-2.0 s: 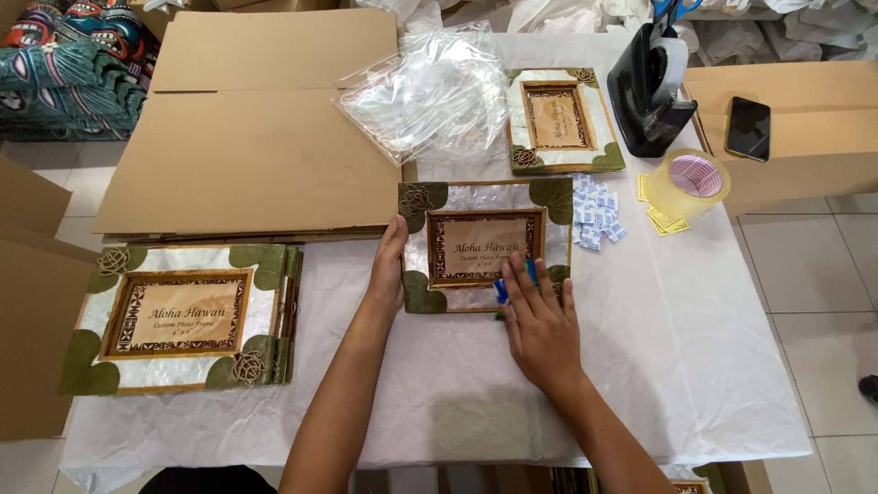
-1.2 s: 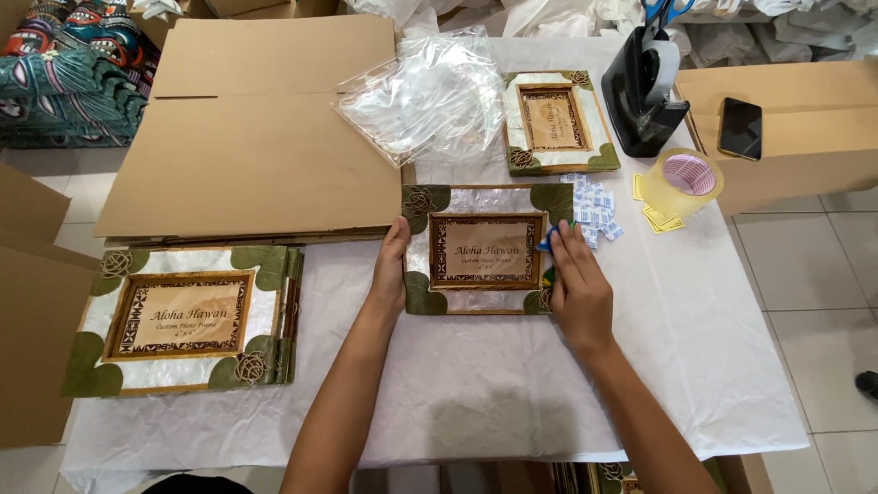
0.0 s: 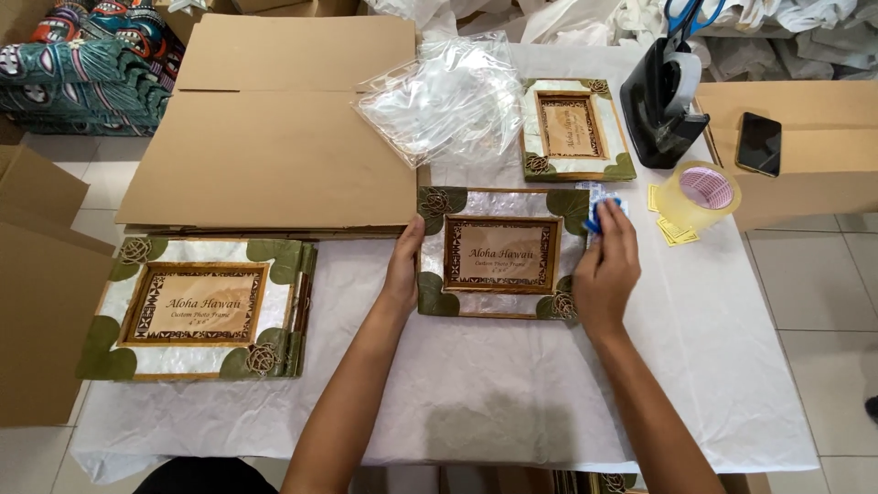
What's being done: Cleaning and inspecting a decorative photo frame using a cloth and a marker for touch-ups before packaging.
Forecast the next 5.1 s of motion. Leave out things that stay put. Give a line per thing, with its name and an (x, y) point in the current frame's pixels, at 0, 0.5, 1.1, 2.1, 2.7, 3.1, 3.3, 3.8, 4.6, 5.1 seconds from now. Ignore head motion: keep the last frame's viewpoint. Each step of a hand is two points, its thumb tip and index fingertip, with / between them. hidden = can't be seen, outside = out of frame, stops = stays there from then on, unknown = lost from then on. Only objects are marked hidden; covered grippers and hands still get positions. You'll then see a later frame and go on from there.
blue, green and white cloth: (598, 220) (455, 183) (567, 202) (565, 203) (569, 268) (578, 279) (597, 284) (588, 277) (584, 316) (622, 264)
right hand: (603, 239)/(602, 198) (433, 225)/(428, 185) (537, 216)/(563, 178) (539, 214)/(576, 167) (553, 265)/(589, 241) (561, 272)/(580, 266) (595, 271)/(603, 282) (579, 275)/(584, 258) (588, 328)/(590, 302) (624, 275)/(633, 244)

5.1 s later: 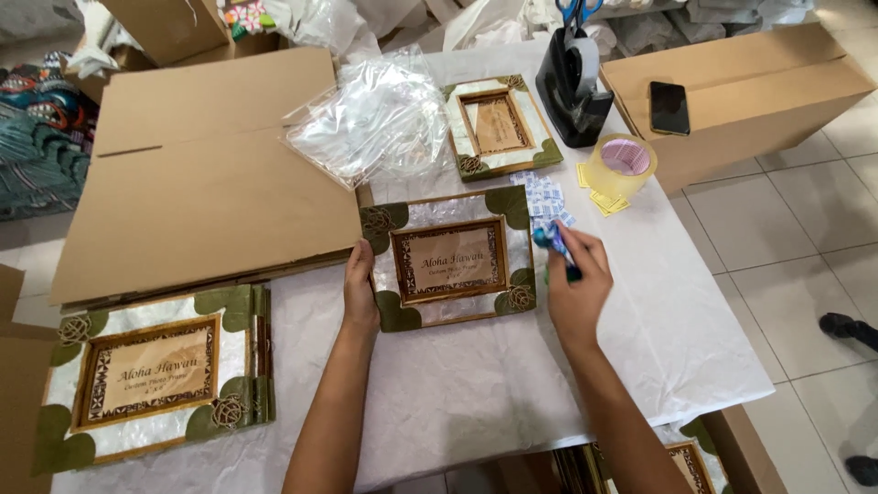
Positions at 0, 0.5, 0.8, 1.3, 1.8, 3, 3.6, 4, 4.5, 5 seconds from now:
blue, green and white cloth: (553, 242) (521, 212) (548, 222) (518, 210) (524, 281) (531, 264) (555, 271) (514, 265) (510, 275) (512, 211)
right hand: (557, 251)/(559, 221) (524, 242)/(522, 218) (548, 227)/(556, 217) (521, 226)/(513, 216) (532, 294)/(519, 275) (536, 271)/(527, 255) (568, 268)/(564, 250) (522, 280)/(508, 259) (518, 284)/(508, 270) (528, 212)/(514, 200)

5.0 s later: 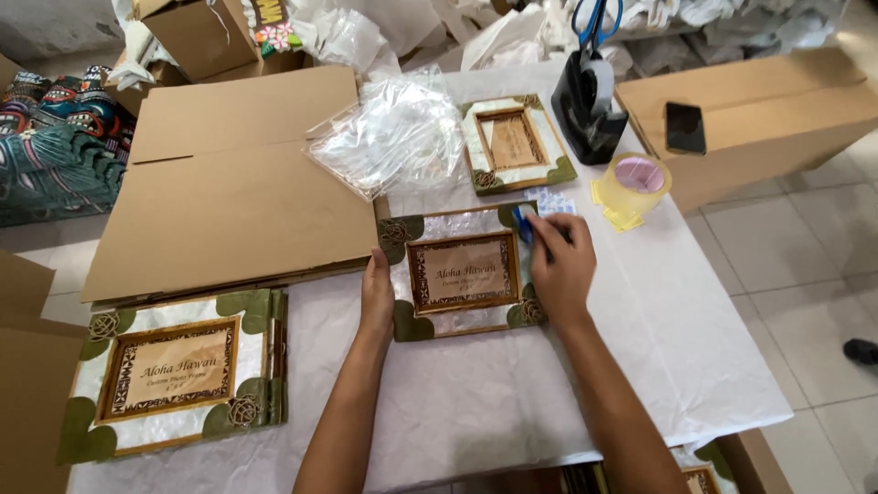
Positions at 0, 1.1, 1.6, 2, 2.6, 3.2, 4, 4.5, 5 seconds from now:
blue, green and white cloth: (525, 224) (531, 280) (519, 244) (529, 281) (524, 220) (555, 265) (532, 291) (513, 307) (438, 322)
right hand: (542, 225)/(528, 213) (540, 290)/(524, 285) (529, 245)/(519, 241) (536, 285)/(527, 282) (531, 218)/(533, 202) (557, 268)/(559, 261) (546, 306)/(541, 298) (507, 325)/(500, 315) (436, 347)/(426, 328)

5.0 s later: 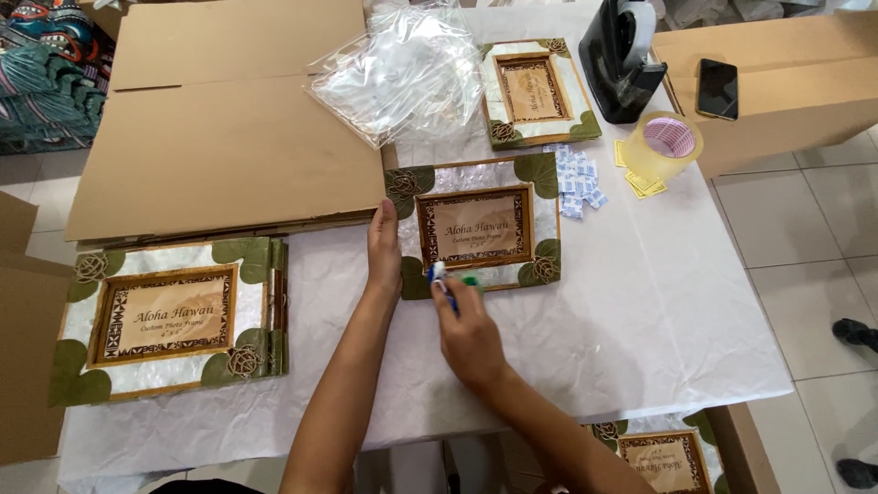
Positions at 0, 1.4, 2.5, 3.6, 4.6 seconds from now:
blue, green and white cloth: (446, 280) (529, 262) (513, 271) (406, 222) (405, 232)
left hand: (384, 210)/(392, 196) (387, 205)/(391, 196) (392, 199)/(401, 184) (393, 203)/(411, 196) (396, 205)/(414, 204)
right hand: (442, 305)/(433, 286) (528, 288)/(529, 266) (512, 293)/(508, 269) (420, 247)/(404, 227) (392, 273)/(386, 236)

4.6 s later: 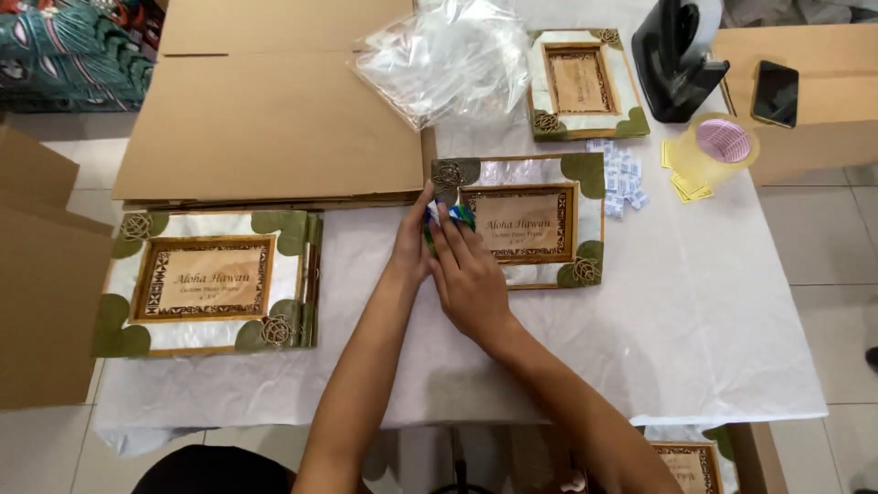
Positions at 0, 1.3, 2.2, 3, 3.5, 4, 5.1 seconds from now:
blue, green and white cloth: (444, 217) (438, 234) (430, 177) (451, 167) (503, 168) (532, 163) (507, 172)
left hand: (435, 189)/(452, 189) (431, 185)/(452, 190) (414, 186)/(428, 172) (450, 208)/(447, 189) (453, 207)/(450, 184) (444, 212)/(442, 188) (442, 210)/(441, 186)
right hand: (428, 257)/(425, 220) (448, 266)/(431, 260) (437, 196)/(419, 185) (469, 170)/(453, 163) (502, 177)/(501, 170) (524, 188)/(518, 178) (496, 190)/(495, 189)

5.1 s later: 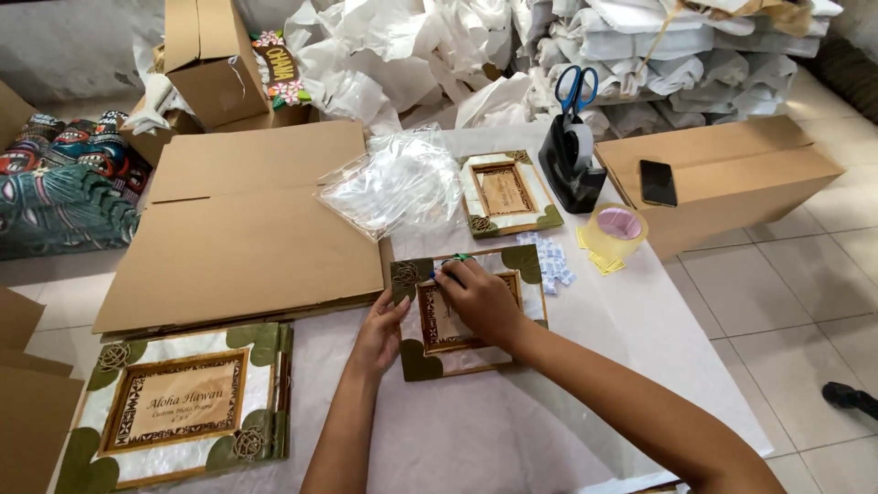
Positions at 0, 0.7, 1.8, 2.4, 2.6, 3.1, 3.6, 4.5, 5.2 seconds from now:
blue, green and white cloth: (450, 265) (532, 294) (531, 346) (460, 351) (442, 351) (440, 350) (429, 351) (414, 346) (396, 319)
left hand: (403, 304)/(400, 283) (403, 306)/(400, 284) (401, 305)/(396, 282) (401, 303)/(398, 281) (403, 305)/(398, 283) (408, 297)/(404, 278) (391, 289)/(403, 280) stops
right hand: (443, 281)/(442, 279) (536, 290)/(529, 288) (535, 345)/(528, 335) (455, 365)/(448, 355) (437, 367)/(430, 354) (430, 370)/(421, 357) (422, 368)/(413, 358) (412, 364)/(400, 360) (398, 343)/(388, 344)

